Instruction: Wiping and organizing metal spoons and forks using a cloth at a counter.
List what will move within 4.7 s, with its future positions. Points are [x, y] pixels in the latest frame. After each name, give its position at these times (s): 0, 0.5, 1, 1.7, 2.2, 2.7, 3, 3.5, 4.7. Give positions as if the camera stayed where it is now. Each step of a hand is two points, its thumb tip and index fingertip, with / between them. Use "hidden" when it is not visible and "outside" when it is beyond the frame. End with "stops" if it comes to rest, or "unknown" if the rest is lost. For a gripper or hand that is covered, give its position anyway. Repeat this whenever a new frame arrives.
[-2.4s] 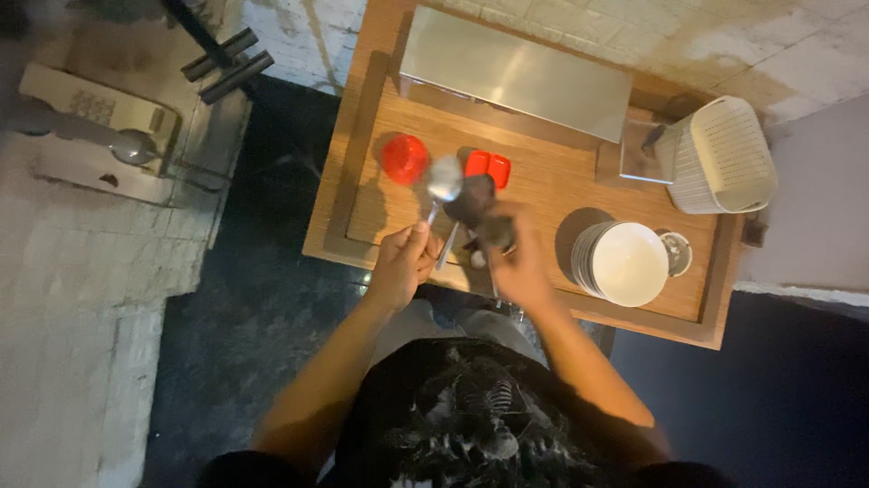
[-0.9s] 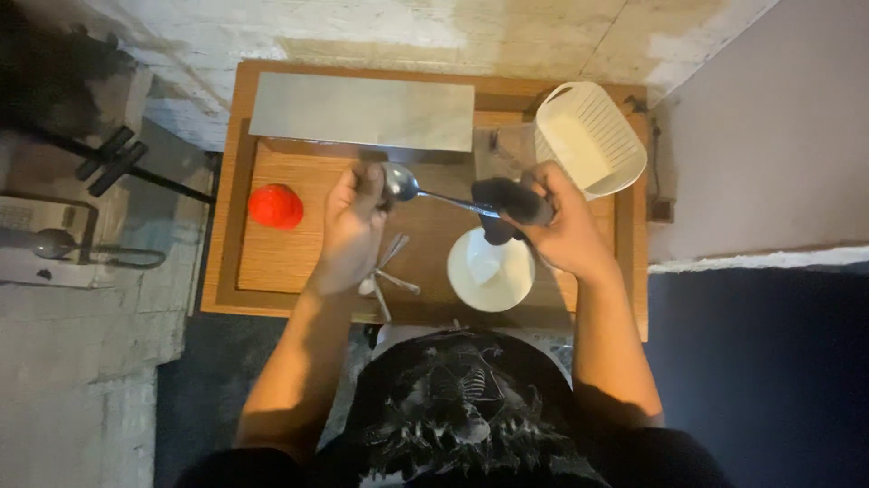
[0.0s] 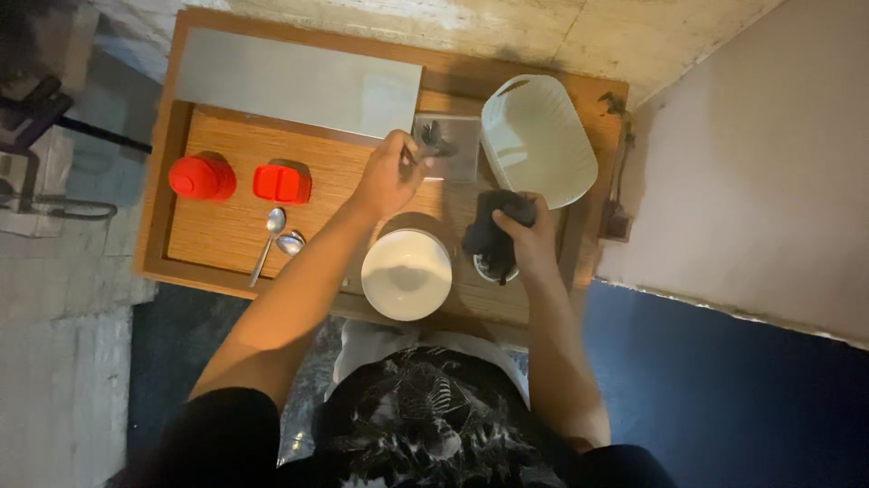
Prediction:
dark grey cloth: [494, 228] [493, 224] [432, 212] [327, 243] [242, 239] [258, 223] [255, 230] [281, 222] [336, 303]
metal spoon: [269, 241] [269, 241] [269, 241] [231, 274] [271, 273] [264, 268] [271, 262] [283, 253] [298, 281]
left hand: [422, 160]/[412, 150] [423, 160]/[399, 136] [265, 282]/[237, 275] [243, 283]/[240, 277] [268, 284]/[289, 291] [263, 285]/[280, 297] [276, 281]/[281, 298] [275, 287]/[291, 307] [257, 270]/[239, 255]
right hand: [496, 211]/[510, 198] [490, 208]/[507, 190] [427, 209]/[447, 186] [329, 243]/[344, 210] [263, 272]/[224, 249] [299, 280]/[248, 248] [298, 280]/[239, 245] [316, 227]/[314, 199] [334, 308]/[341, 282]

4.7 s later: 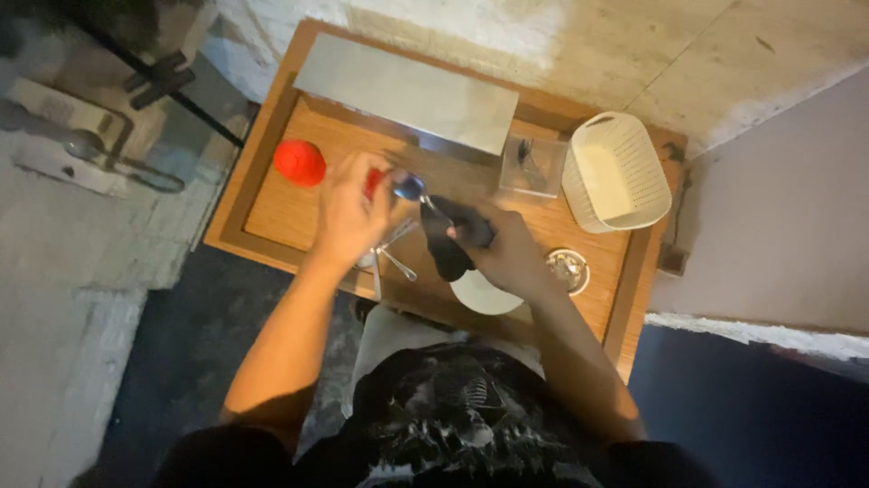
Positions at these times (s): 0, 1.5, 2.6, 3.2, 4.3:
dark grey cloth: [449, 233] [482, 250] [535, 240] [503, 229] [487, 264]
metal spoon: [428, 202] [445, 229] [458, 242] [483, 257] [470, 222]
left hand: [400, 182]/[388, 166] [426, 194]/[437, 213] [418, 197]/[429, 214] [453, 200]/[446, 225] [461, 188]/[455, 195]
right hand: [450, 235]/[455, 217] [491, 262]/[465, 239] [540, 246]/[532, 216] [521, 192]/[500, 194] [488, 254]/[478, 253]

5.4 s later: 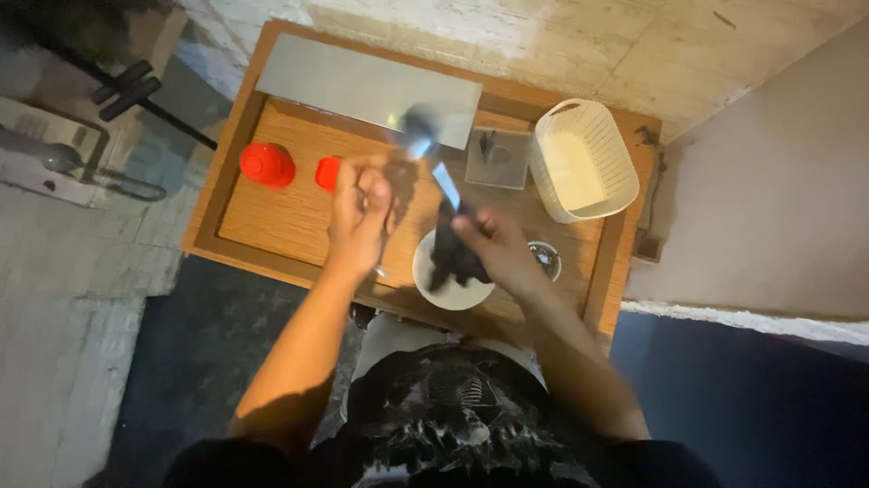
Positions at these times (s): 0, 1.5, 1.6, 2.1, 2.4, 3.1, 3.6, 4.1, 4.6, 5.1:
dark grey cloth: [456, 248] [481, 201] [455, 203] [458, 204] [395, 206] [337, 148] [324, 180] [341, 199] [360, 189] [348, 184]
metal spoon: [436, 165] [456, 227] [453, 226] [437, 227] [390, 219] [318, 192] [303, 202] [314, 209] [323, 205] [315, 210]
left hand: [388, 179]/[386, 187] [452, 241]/[455, 256] [451, 243]/[453, 256] [433, 244]/[428, 253] [390, 236]/[387, 244] [308, 215]/[319, 223] [301, 209]/[303, 222] [304, 219]/[306, 230] stops
right hand: [451, 235]/[445, 236] [496, 197]/[490, 199] [477, 211]/[468, 210] [450, 204]/[452, 188] [398, 213]/[401, 202] [327, 145]/[338, 130] [327, 175]/[334, 179] [341, 188]/[348, 189] [356, 184]/[363, 185] [343, 178]/[352, 175]

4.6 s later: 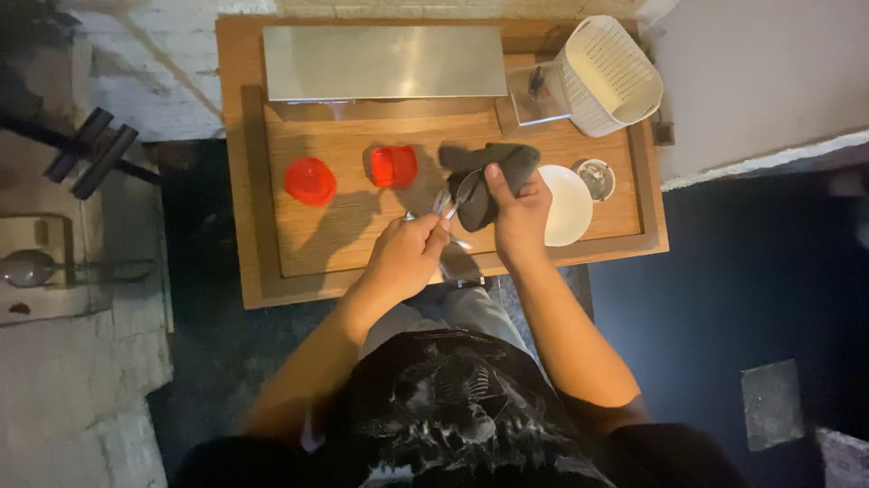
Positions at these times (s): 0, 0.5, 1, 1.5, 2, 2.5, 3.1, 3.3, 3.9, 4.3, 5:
dark grey cloth: [486, 176] [467, 175] [587, 152] [643, 150] [609, 160] [608, 158] [509, 171] [481, 189] [488, 218] [476, 212] [448, 186]
metal spoon: [455, 205] [443, 213] [496, 179] [559, 126] [504, 119] [512, 124] hidden hidden hidden hidden hidden
metal spoon: [426, 240] [426, 240] [426, 240] [426, 240] [426, 240] [426, 240] [426, 240] [426, 240] [426, 240] [412, 214] [422, 238]
left hand: [446, 221]/[440, 235] [443, 220]/[441, 232] [491, 208]/[494, 204] [550, 107]/[538, 108] [501, 118]/[494, 109] [518, 129]/[501, 109] [380, 271]/[372, 265] [386, 254]/[374, 232] [375, 203]/[367, 207] [390, 196]/[385, 197] [421, 219]/[416, 205]
right hand: [483, 172]/[484, 171] [463, 170]/[464, 164] [617, 139]/[612, 128] [664, 132]/[662, 119] [621, 140]/[621, 124] [619, 145]/[613, 132] [537, 148]/[530, 132] [503, 168]/[492, 158] [510, 195]/[504, 182] [489, 187]/[483, 181] [437, 181]/[439, 179]

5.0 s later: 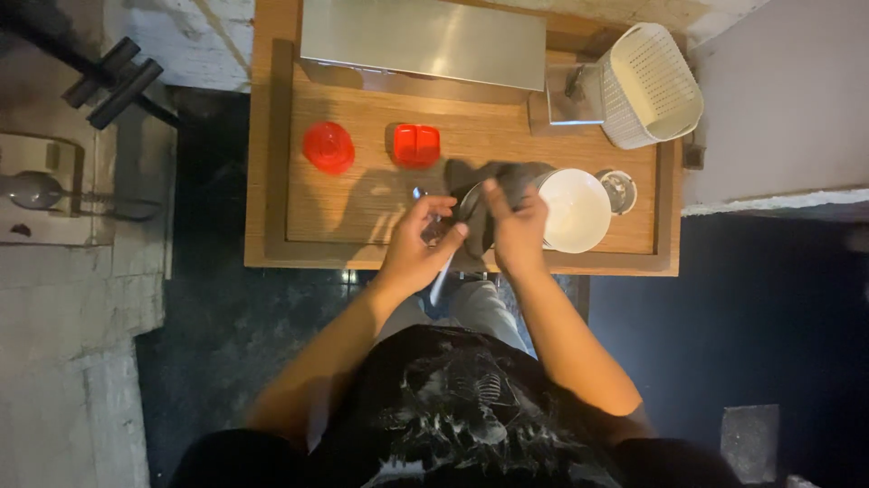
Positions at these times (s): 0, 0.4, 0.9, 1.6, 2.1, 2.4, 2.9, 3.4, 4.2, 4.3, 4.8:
dark grey cloth: [492, 197] [476, 210] [508, 206] [484, 208] [522, 186] [506, 199] [519, 190] [508, 208] [519, 209] [528, 220] [567, 200]
metal spoon: [455, 244] [477, 216] [500, 225] [480, 236] [477, 232] [480, 233] [488, 221] [521, 182] [524, 184] [522, 183] [560, 176]
left hand: [461, 227]/[457, 212] [468, 229]/[468, 251] [488, 238]/[487, 262] [475, 238]/[482, 268] [465, 251]/[465, 276] [466, 254]/[470, 280] [473, 244]/[467, 261] [486, 226]/[462, 235] [515, 172]/[511, 155] [493, 164]/[491, 162] [508, 157]/[496, 177]
right hand: [481, 190]/[483, 188] [491, 199]/[494, 200] [521, 187]/[514, 194] [493, 189]/[490, 201] [507, 174]/[511, 173] [493, 189]/[498, 191] [519, 173]/[518, 179] [510, 192]/[504, 196] [520, 208]/[515, 190] [525, 218]/[522, 214] [572, 209]/[564, 191]

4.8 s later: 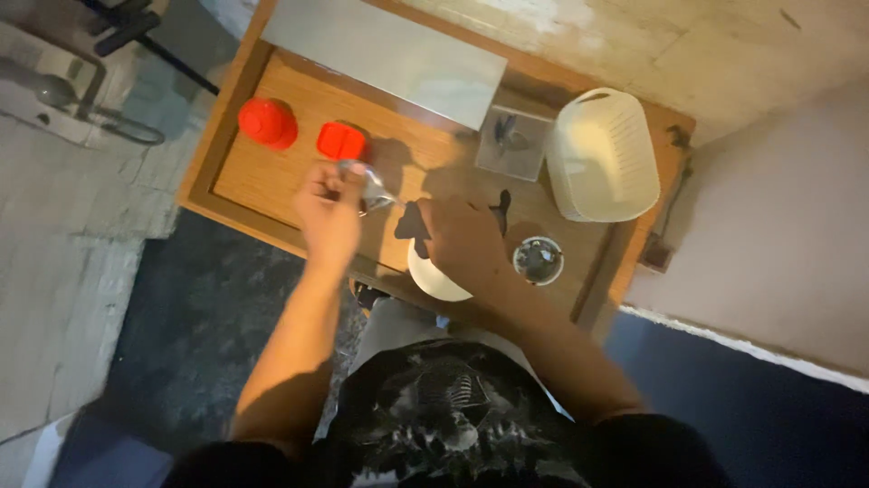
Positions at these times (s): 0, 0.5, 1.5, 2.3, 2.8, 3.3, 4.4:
dark grey cloth: [417, 225] [448, 244] [469, 234] [517, 231] [517, 250] [517, 247] [368, 260]
metal spoon: [388, 197] [416, 210] [462, 205] [457, 165] [478, 132] [466, 134] hidden
metal spoon: [319, 209] [319, 209] [319, 209] [319, 209] [319, 209] [319, 209] [294, 228]
left hand: [359, 167]/[349, 184] [387, 182]/[373, 187] [446, 210]/[440, 208] [428, 138]/[410, 146] [465, 92]/[451, 97] [471, 143]/[457, 126] [309, 213]/[301, 212]
right hand: [420, 236]/[416, 216] [447, 264]/[456, 242] [464, 230]/[475, 220] [508, 211]/[510, 219] [526, 222]/[525, 221] [517, 223]/[518, 222] [376, 233]/[380, 235]

